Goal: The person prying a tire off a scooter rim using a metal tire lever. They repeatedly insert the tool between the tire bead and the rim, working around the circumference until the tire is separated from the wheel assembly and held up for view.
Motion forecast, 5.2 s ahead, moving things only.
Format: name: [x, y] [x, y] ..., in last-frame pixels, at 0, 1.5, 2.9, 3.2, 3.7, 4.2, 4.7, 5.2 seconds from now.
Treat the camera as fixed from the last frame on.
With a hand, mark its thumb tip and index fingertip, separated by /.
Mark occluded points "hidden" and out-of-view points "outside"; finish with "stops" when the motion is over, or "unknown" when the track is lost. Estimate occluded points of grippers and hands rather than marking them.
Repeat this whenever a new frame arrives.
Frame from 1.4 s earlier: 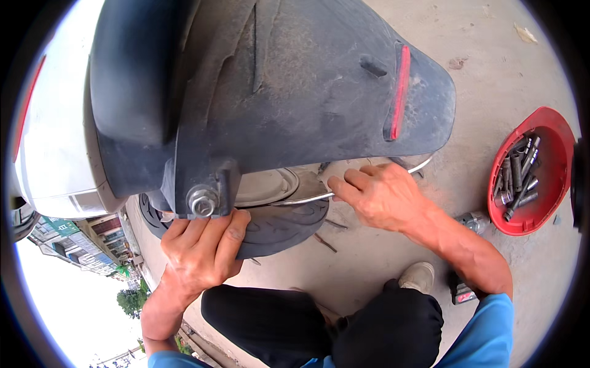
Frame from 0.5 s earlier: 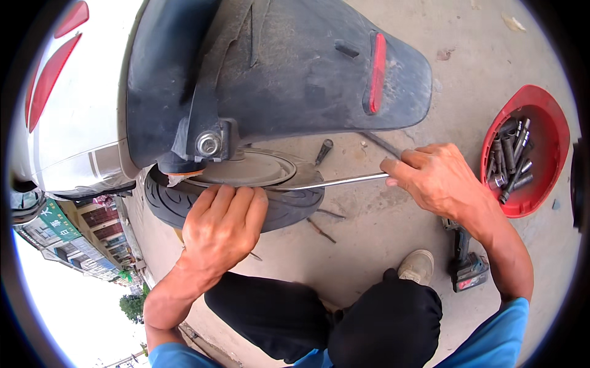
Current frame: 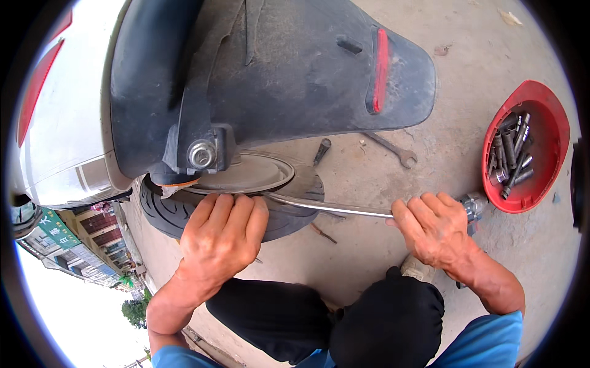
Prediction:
shiny steel tire lever: [369, 213] [360, 213] [366, 197] [356, 175] [320, 146] [348, 213] [349, 154] [307, 155]
scooter wheel with black tire: [238, 191] [248, 189] [248, 185] [246, 186] [249, 178] [245, 187] [247, 185] [244, 189]
left hand: [246, 218]/[250, 205] [263, 212]/[269, 197] [265, 208]/[269, 193] [263, 211]/[267, 197] [261, 209]/[265, 199] [255, 218]/[258, 198] [248, 216]/[255, 204] [248, 217]/[248, 216]
right hand: [395, 221]/[403, 209] [386, 230]/[367, 208] [406, 220]/[377, 191] [403, 178]/[377, 167] [388, 117]/[370, 112] [379, 237]/[360, 203] [385, 149]/[358, 140] [368, 130]/[353, 129]

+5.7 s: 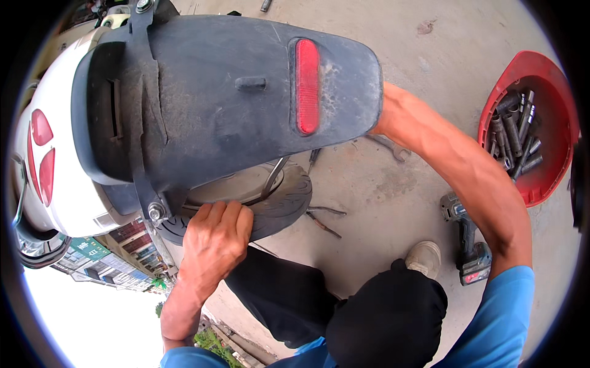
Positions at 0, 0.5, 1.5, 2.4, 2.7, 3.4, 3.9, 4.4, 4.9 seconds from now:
shiny steel tire lever: [280, 166] [354, 172] [335, 182] [367, 180] [345, 190] [292, 227] [299, 228] [320, 225] [334, 198]
scooter wheel with black tire: [236, 199] [235, 203] [244, 212] [230, 206] [225, 214] [221, 222] [243, 232] [241, 231] [240, 226]
left hand: [240, 227]/[237, 228] [231, 241]/[236, 225] [232, 237]/[232, 232] [249, 228]/[247, 222] [260, 222]/[260, 206] [209, 231]/[212, 212] [229, 237]/[231, 226] [220, 235]/[229, 216] [237, 230]/[241, 216]
right hand: [333, 119]/[319, 117] [389, 179]/[375, 158] [366, 189]/[357, 176] [396, 189]/[400, 178] [384, 200]/[369, 182] [325, 248]/[307, 215] [347, 249]/[317, 222] [356, 255]/[340, 226] [366, 207]/[367, 195]

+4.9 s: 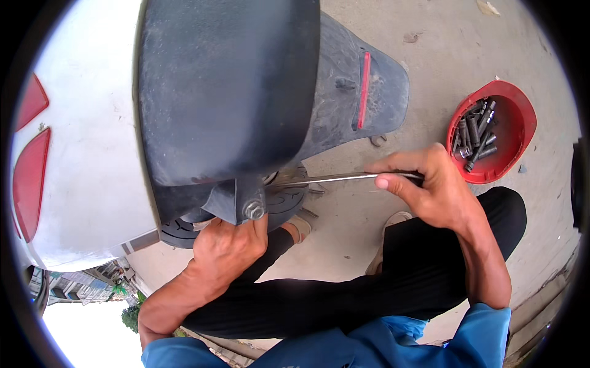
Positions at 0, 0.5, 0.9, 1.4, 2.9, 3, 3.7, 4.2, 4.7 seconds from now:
shiny steel tire lever: [350, 177] [348, 166] [355, 167] [351, 170] [383, 156] [378, 156] [289, 161] [322, 182] [313, 214]
scooter wheel with black tire: [247, 212] [239, 208] [238, 213] [219, 210] [243, 196] [243, 195] [248, 196] [251, 198] [241, 202]
left hand: [244, 217]/[248, 202] [258, 212]/[258, 199] [243, 215]/[240, 194] [233, 209]/[238, 200] [248, 221]/[251, 197] [248, 222]/[252, 197] [252, 216]/[255, 196] [243, 235]/[245, 204] [240, 224]/[243, 208]
right hand: [381, 183]/[376, 173] [373, 166]/[370, 158] [380, 174]/[377, 164] [394, 178]/[387, 165] [394, 176]/[378, 159] [389, 176]/[372, 159] [322, 131]/[309, 121] [327, 191]/[312, 173] [313, 222]/[323, 234]

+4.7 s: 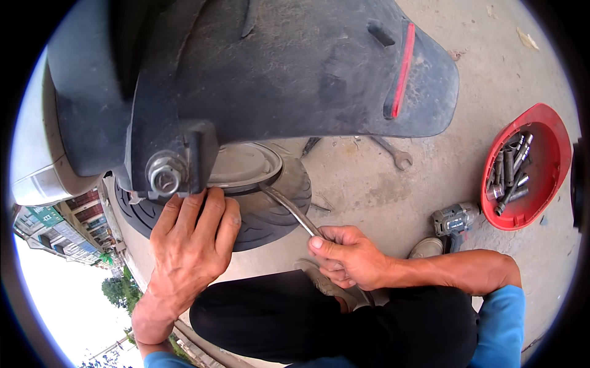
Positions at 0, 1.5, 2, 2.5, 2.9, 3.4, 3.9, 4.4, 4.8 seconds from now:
shiny steel tire lever: [312, 230] [375, 175] stops
scooter wheel with black tire: [226, 193] [213, 185] [213, 163] [218, 182] [221, 184] [215, 165] [205, 186] [212, 184] [216, 185]
left hand: [218, 220]/[224, 200] [191, 204]/[185, 188] [240, 211]/[243, 194] [182, 207]/[179, 198] [203, 206]/[198, 178] [242, 207]/[251, 183] [178, 193]/[177, 181] [235, 212]/[235, 196] [164, 201]/[147, 160]
right hand: [310, 240]/[318, 257] [283, 204]/[275, 170] [297, 190]/[299, 166] [285, 196]/[284, 176] [285, 202]/[287, 163] [302, 192]/[302, 158] [272, 194]/[268, 168] [294, 195]/[289, 179] [283, 206]/[282, 165]

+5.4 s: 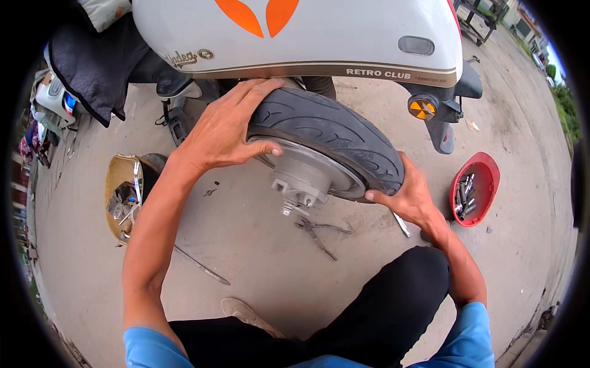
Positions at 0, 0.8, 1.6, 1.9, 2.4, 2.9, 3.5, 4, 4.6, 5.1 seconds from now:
shiny steel tire lever: [401, 224] [401, 224] [391, 216] [397, 224] [358, 255] [356, 260] stops
dark steel tire lever: [200, 265] [200, 265] [200, 265] [203, 264] [218, 269] [340, 260] [424, 229] [407, 225] [357, 247] [345, 252]
scooter wheel with black tire: [318, 147] [348, 146] [314, 148] [322, 146] [322, 146] [322, 146] [325, 145] [327, 148] [327, 147] [324, 144]
left hand: [283, 156]/[283, 85] [266, 145]/[267, 106] [241, 147]/[226, 99] [199, 280]/[205, 266] [212, 273]/[213, 268] [279, 206]/[271, 170] [281, 122]/[269, 84] [297, 124]/[284, 82] [299, 126]/[286, 82] [258, 141]/[255, 105]
right hand: [368, 194]/[387, 156] [382, 167]/[404, 144] [390, 235]/[394, 230] [397, 242]/[402, 230] [348, 275]/[353, 264] [361, 278]/[374, 269] [437, 285]/[438, 267] [424, 271]/[426, 235] [352, 273]/[373, 245] [336, 282]/[355, 253]

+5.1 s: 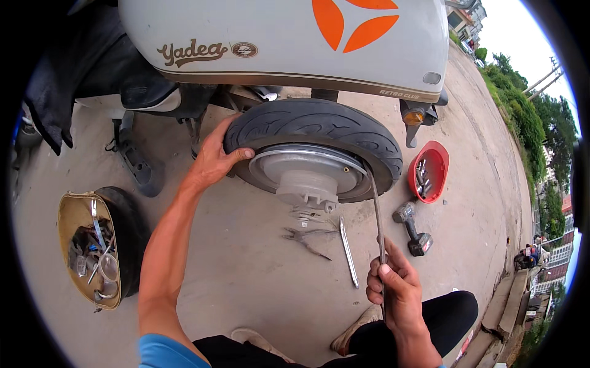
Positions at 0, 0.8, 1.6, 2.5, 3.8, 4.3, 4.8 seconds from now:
dark steel tire lever: [381, 239] [346, 231] [323, 236] [337, 215] [272, 191] [289, 201] [295, 209]
scooter wheel with black tire: [312, 152] [319, 154] [314, 153] [327, 159] [303, 147] [314, 149] [314, 152]
left hand: [258, 155]/[241, 117] [275, 162]/[262, 125] [248, 177]/[250, 143] [246, 191]/[239, 192] [245, 212]/[240, 212] [267, 219]/[268, 208] [279, 222]/[279, 207]
right hand: [381, 265]/[377, 240] [330, 249]/[326, 248] [312, 239]/[302, 247] [264, 192]/[251, 197] [341, 194]/[349, 169] [359, 173]/[373, 157] [315, 215]/[341, 198]

